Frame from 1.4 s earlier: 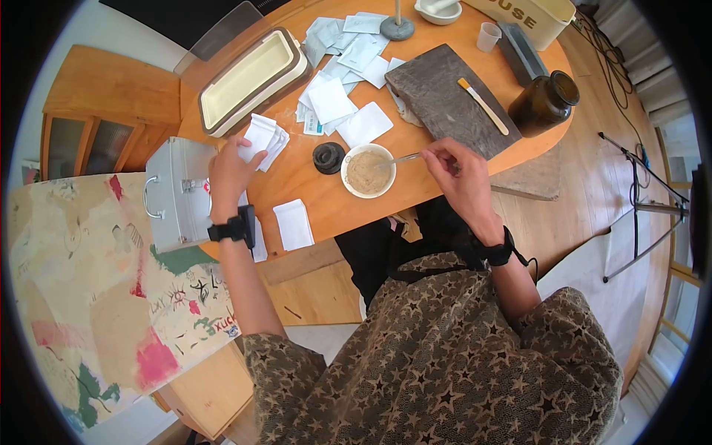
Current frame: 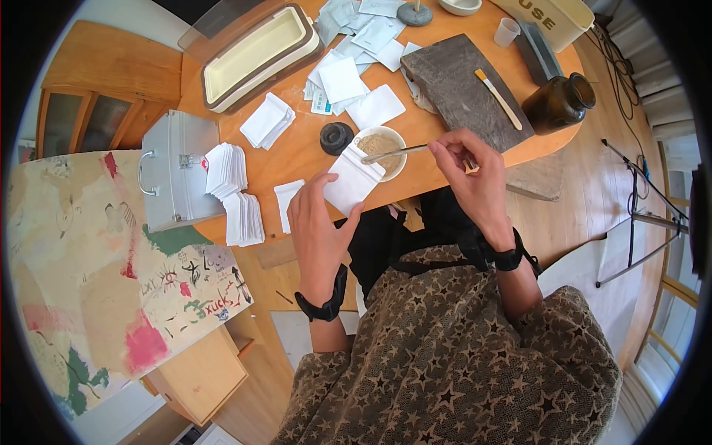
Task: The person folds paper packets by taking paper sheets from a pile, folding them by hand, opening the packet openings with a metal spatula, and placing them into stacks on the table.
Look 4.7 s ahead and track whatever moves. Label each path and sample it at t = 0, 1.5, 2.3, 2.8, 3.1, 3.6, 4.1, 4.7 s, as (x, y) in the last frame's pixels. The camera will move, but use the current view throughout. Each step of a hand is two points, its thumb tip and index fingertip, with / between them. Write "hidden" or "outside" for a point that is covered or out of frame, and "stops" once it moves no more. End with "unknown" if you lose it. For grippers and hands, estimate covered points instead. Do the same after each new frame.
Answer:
white paper packet: (353, 179) (366, 174) (348, 181) (285, 206) (284, 207) (290, 203) stops
left hand: (357, 206)/(331, 177) (369, 202)/(342, 162) (362, 206)/(332, 169) (308, 217)/(277, 205) (304, 219)/(275, 212) (314, 222)/(290, 213) stops

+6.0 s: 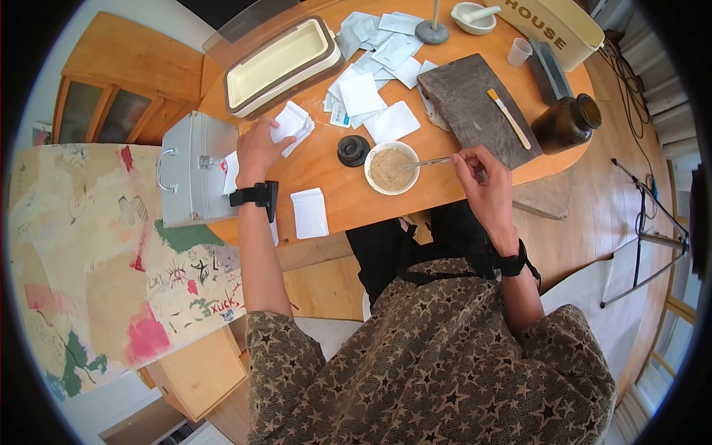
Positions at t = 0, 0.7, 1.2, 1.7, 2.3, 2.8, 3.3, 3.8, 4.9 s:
metal spatula: (429, 161) (427, 156) (418, 165) (416, 168) (409, 173) (412, 164) (418, 163) stops
white paper packet: (288, 122) (352, 178) (365, 185) (368, 184) (363, 189) (359, 192) (305, 212) stops
left hand: (292, 139)/(273, 127) (359, 202)/(335, 174) (371, 209)/(346, 179) (374, 210)/(348, 179) unknown
right hand: (456, 158)/(461, 160) (463, 154)/(468, 155) (449, 161)/(456, 165) (448, 163)/(455, 166) (435, 178)/(438, 173) (446, 164)/(452, 164) stops

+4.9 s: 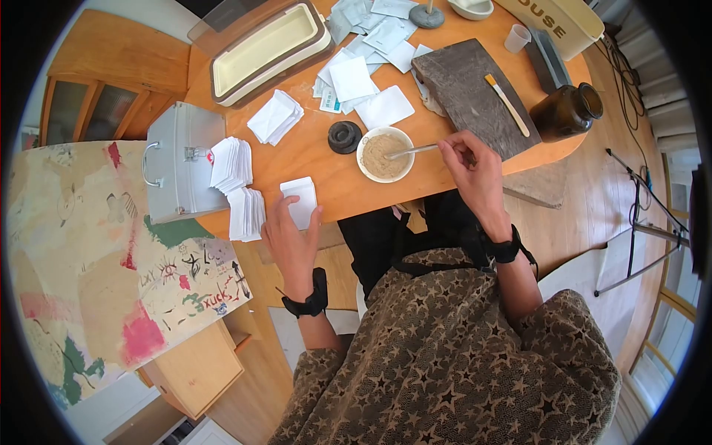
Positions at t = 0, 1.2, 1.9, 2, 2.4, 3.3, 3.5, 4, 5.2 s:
white paper packet: (274, 116) (277, 113) (274, 106) (274, 106) (273, 108) (360, 194) (359, 187) (362, 185) (370, 177)
left hand: (316, 211)/(292, 199) (279, 130)/(260, 110) (282, 125)/(258, 107) (281, 125)/(258, 106) (281, 126)/(257, 101) (368, 219)/(341, 183) (367, 211)/(338, 173) (370, 209)/(337, 168) (377, 200)/(346, 152)

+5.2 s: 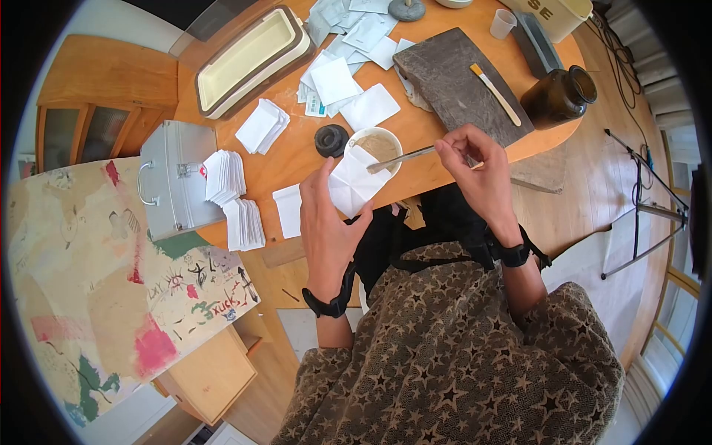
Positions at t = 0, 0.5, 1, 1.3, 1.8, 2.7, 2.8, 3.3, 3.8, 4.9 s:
metal spatula: (405, 157) (403, 145) (391, 131) (394, 143) (387, 143) (407, 138) (404, 140) (405, 143) (414, 152) (404, 148)
white paper packet: (357, 181) (359, 165) (348, 152) (347, 153) (323, 162) (261, 226) (267, 226) (264, 224) (263, 235) (263, 235)
white paper packet: (260, 126) (260, 126) (260, 126) (260, 126) (260, 126) (260, 126) (260, 126) (260, 126) (264, 118) (256, 109)
left hand: (365, 204)/(329, 159) (369, 190)/(336, 147) (376, 168)/(338, 128) (382, 164)/(339, 128) (371, 166)/(324, 133) (297, 220)/(261, 212) (300, 220)/(266, 213) (295, 203)/(266, 198) (266, 140)/(247, 124) (261, 134)/(239, 122)
right hand: (438, 146)/(447, 151) (434, 134)/(442, 140) (422, 127)/(428, 122) (430, 147)/(416, 143) (427, 143)/(422, 139) (453, 134)/(459, 137) (448, 137)/(454, 139) (449, 139)/(456, 142) (457, 152)/(463, 153) (428, 141)/(436, 142)

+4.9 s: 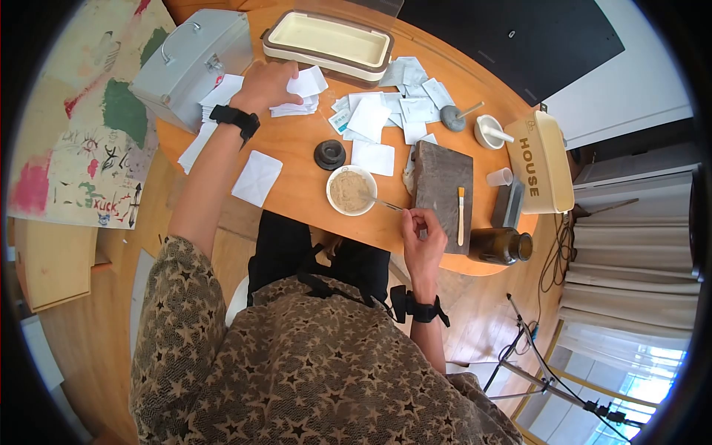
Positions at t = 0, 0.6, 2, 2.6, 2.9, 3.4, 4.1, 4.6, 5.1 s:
metal spatula: (386, 204) (385, 202) (389, 192) (392, 193) (393, 193) (397, 194) (402, 193) (397, 195) (390, 198)
white paper packet: (307, 82) (321, 160) (344, 192) (348, 192) (347, 192) (358, 184) (357, 175) (271, 165) (257, 174)
left hand: (296, 103)/(291, 78) (321, 186)/(309, 148) (332, 217)/(331, 172) (335, 217)/(336, 171) (335, 217)/(337, 172) (344, 207)/(350, 161) (347, 202)/(347, 159) (276, 190)/(259, 165) (264, 197)/(249, 185)
right hand: (406, 212)/(410, 216) (407, 211)/(409, 215) (421, 206)/(422, 213) (425, 208)/(426, 214) (426, 207)/(426, 213) (425, 209)/(426, 210) (428, 213)/(432, 212) (427, 212)/(429, 215) (418, 212)/(420, 215)

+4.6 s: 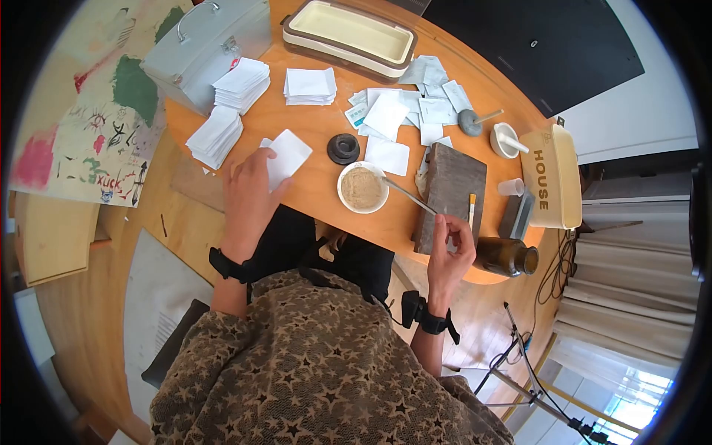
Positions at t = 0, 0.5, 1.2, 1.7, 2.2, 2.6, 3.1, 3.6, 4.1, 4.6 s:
metal spatula: (411, 197) (403, 200) (395, 200) (393, 199) (392, 200) (396, 201) stops
white paper packet: (286, 157) (269, 164) (271, 161) (273, 157) (276, 164) (279, 169) stops
white paper packet: (309, 83) (309, 83) (309, 83) (309, 83) (309, 83) (309, 83) (317, 83) (317, 83) (322, 78) (332, 78)
left hand: (286, 181)/(270, 154) (273, 187)/(258, 174) (278, 188)/(267, 171) (289, 189)/(279, 170) unknown
right hand: (440, 218)/(441, 220) (430, 217)/(432, 220) (417, 211)/(421, 214) (416, 210)/(419, 213) (415, 210)/(418, 213) (420, 211)/(422, 215) (421, 213)/(424, 218) (424, 216)/(427, 220) (421, 216)/(423, 217) (421, 214)/(424, 216)

